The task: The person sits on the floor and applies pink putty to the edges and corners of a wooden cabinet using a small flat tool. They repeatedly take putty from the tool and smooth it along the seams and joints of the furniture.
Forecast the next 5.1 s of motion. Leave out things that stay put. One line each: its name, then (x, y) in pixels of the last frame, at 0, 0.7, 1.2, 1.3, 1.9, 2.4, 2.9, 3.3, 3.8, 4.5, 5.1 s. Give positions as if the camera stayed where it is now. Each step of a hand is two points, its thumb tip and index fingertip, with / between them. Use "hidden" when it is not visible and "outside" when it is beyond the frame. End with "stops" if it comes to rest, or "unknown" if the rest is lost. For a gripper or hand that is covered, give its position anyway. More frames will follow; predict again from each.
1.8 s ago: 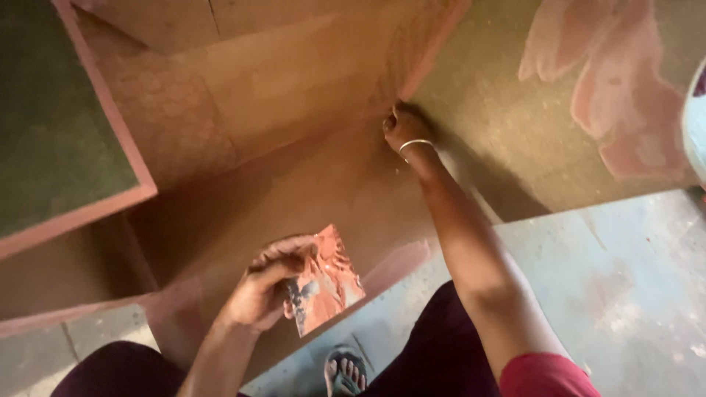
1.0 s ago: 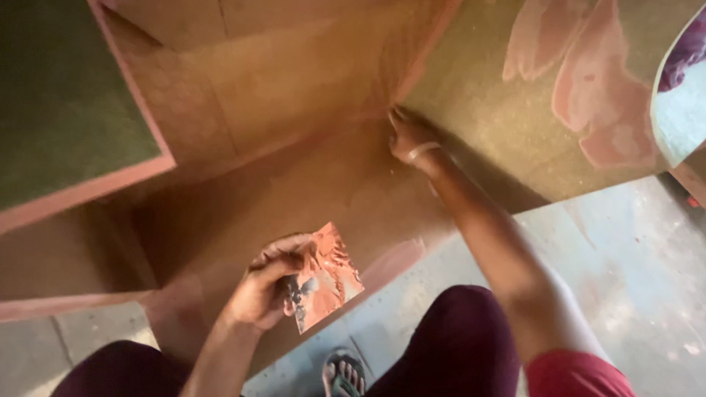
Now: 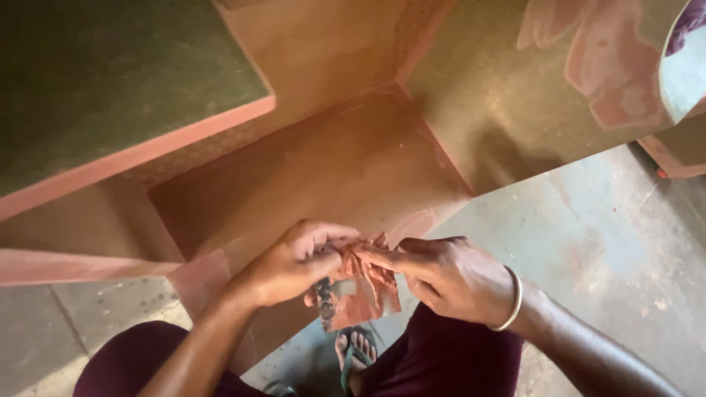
flat metal putty scraper with pink putty: (357, 287) (369, 205) (363, 203) (361, 204) (356, 196) (357, 194) (352, 195) (345, 219) (337, 219) (327, 169) (341, 187)
left hand: (336, 257)/(352, 238) (339, 183)/(355, 170) (336, 188)/(355, 175) (335, 186)/(355, 174) (332, 181)/(351, 167) (332, 180)/(345, 178) (326, 182)/(347, 171) (325, 203)/(340, 183) (315, 202)/(331, 185) (302, 166)/(314, 151) (315, 180)/(330, 161)
right hand: (412, 276)/(357, 243) (441, 70)/(442, 41) (439, 7)/outside (438, 11)/outside (435, 25)/outside (432, 38)/outside (413, 64)/(426, 19) (402, 212)/(370, 191) (392, 225)/(368, 193) (399, 163)/(385, 140) (357, 87)/(367, 72)

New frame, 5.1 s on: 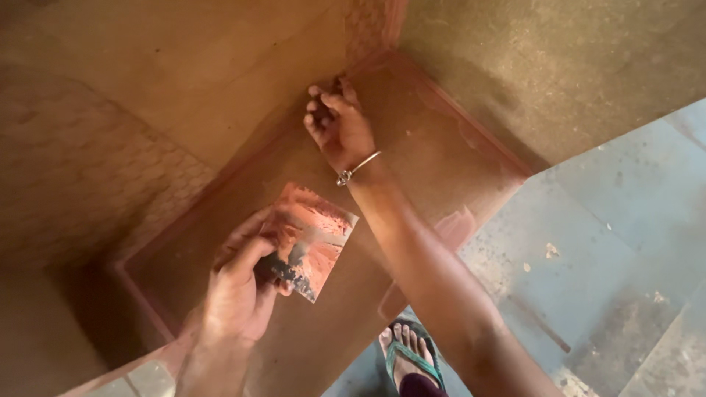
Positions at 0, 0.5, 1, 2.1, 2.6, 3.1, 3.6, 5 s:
flat metal putty scraper with pink putty: (310, 241) (271, 245) (275, 248) (320, 266) (353, 286) (315, 219) (312, 235) (295, 249)
left hand: (269, 242)/(287, 210) (235, 249)/(256, 217) (237, 250)/(248, 228) (296, 258)/(324, 235) (324, 258)/(349, 235) (280, 211)/(295, 194) (270, 227)/(292, 202) (253, 244)/(273, 223)
right hand: (326, 99)/(341, 75) (328, 86)/(338, 67) (330, 30)/(326, 21) (422, 256)/(366, 238) (427, 275)/(382, 235) (394, 139)/(374, 132) (363, 33)/outside (347, 103)/(336, 26)

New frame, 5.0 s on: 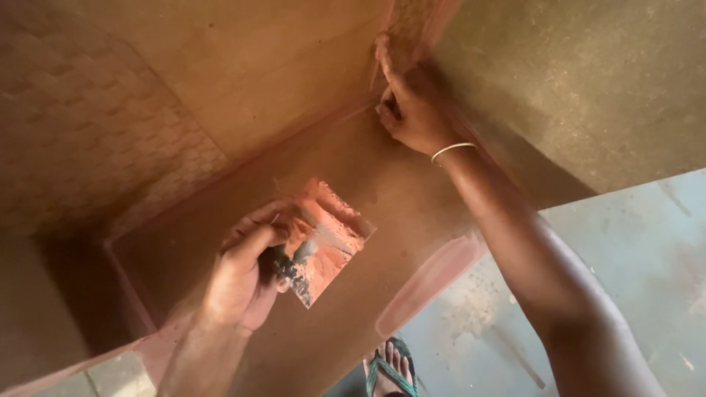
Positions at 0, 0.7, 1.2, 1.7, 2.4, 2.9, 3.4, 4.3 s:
flat metal putty scraper with pink putty: (322, 243) (320, 240) (348, 268) (348, 264) (351, 275) (337, 299) (329, 305) (319, 306)
left hand: (280, 232)/(303, 214) (287, 230)/(313, 218) (319, 249)/(337, 220) (319, 247)/(335, 217) (321, 258)/(345, 229) (308, 268)/(342, 237) (298, 278)/(321, 251) (284, 280)/(305, 253)
right hand: (380, 105)/(385, 29) (394, 116)/(361, 81) (443, 260)/(386, 241) (413, 316)/(386, 251) (441, 284)/(400, 236) (436, 302)/(386, 280) outside (373, 62)/outside

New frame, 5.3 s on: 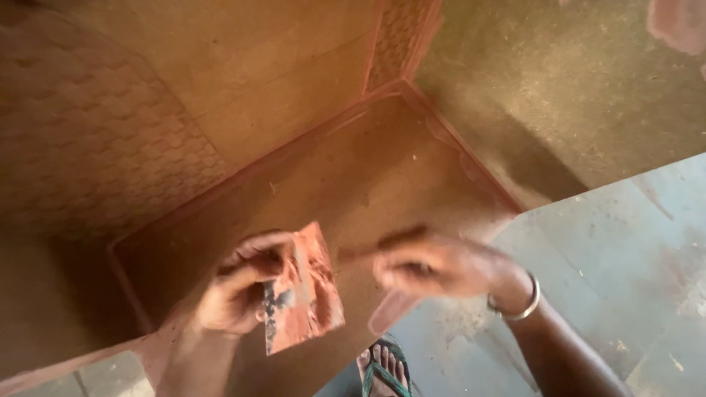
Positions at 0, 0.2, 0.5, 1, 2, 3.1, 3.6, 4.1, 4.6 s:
flat metal putty scraper with pink putty: (301, 289) (309, 292) (305, 284) (311, 276) (314, 305) (302, 294) (310, 266) (293, 294) (301, 303)
left hand: (277, 268)/(297, 250) (276, 272)/(294, 244) (272, 270)/(294, 249) (285, 261)/(303, 253) (280, 283)/(303, 254) (265, 279)/(284, 248) (278, 250)/(291, 247) (262, 271)/(291, 244) (277, 281)/(293, 272)
right hand: (384, 290)/(373, 284) (384, 151)/(391, 118) (351, 125)/(356, 134) (348, 124)/(351, 124) (380, 280)/(324, 252) (378, 85)/(394, 23) (370, 144)/(361, 101) (410, 142)/(389, 83) (424, 27)/(428, 2)

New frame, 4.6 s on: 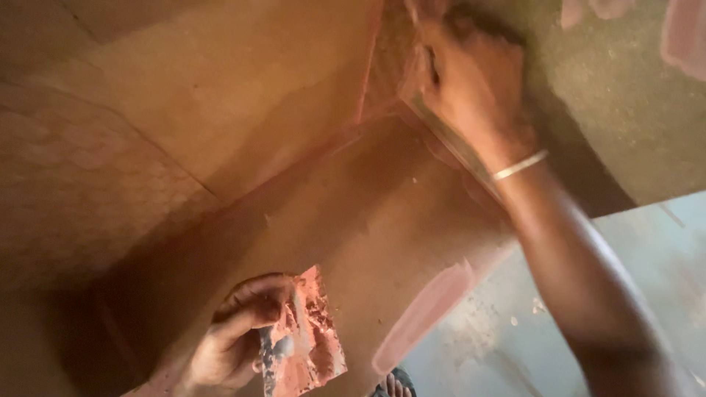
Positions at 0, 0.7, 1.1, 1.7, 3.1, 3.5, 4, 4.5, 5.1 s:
flat metal putty scraper with pink putty: (301, 335) (302, 336) (303, 332) (307, 337) (305, 322) (294, 286) (307, 318) (280, 316) (270, 338)
left hand: (276, 313)/(293, 302) (270, 310)/(295, 286) (274, 312)/(296, 289) (273, 314)/(294, 292) (269, 304)/(290, 279) (261, 279)/(279, 262) (267, 298)/(293, 274) (237, 309)/(256, 277) (229, 336)/(250, 306)
right hand: (418, 49)/(422, 25) (393, 91)/(391, 31) (364, 113)/(386, 37) (367, 105)/(393, 28) (348, 190)/(333, 166) (363, 306)/(321, 309) (358, 285)/(305, 274) (375, 253)/(344, 240) (372, 257)/(339, 238)

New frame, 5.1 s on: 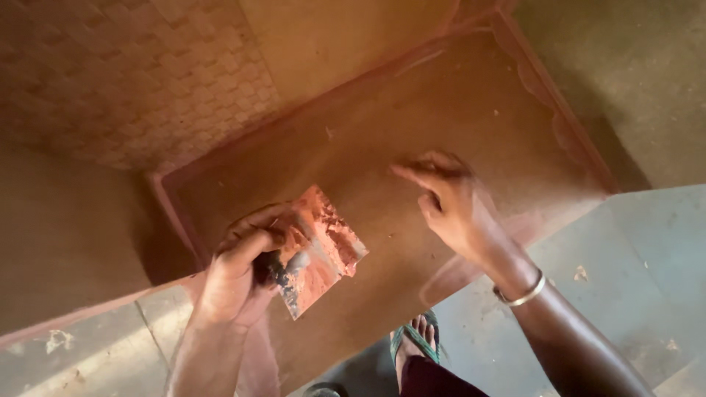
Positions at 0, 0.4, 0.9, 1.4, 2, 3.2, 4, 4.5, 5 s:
flat metal putty scraper with pink putty: (313, 251) (318, 244) (302, 243) (301, 246) (318, 244) (333, 186) (316, 223) (297, 246) (310, 244)
left hand: (275, 241)/(298, 218) (273, 234)/(299, 208) (260, 232)/(285, 207) (260, 237)/(283, 208) (281, 230)/(301, 201) (295, 170)/(307, 162) (283, 214)/(301, 193) (255, 235)/(280, 206) (273, 231)/(307, 206)
right hand: (427, 193)/(396, 167) (321, 145)/(336, 75) (298, 141)/(315, 82) (351, 94)/(381, 68) (355, 106)/(375, 79) (450, 108)/(442, 73) (427, 48)/(454, 4) (306, 56)/outside (328, 72)/(297, 5)

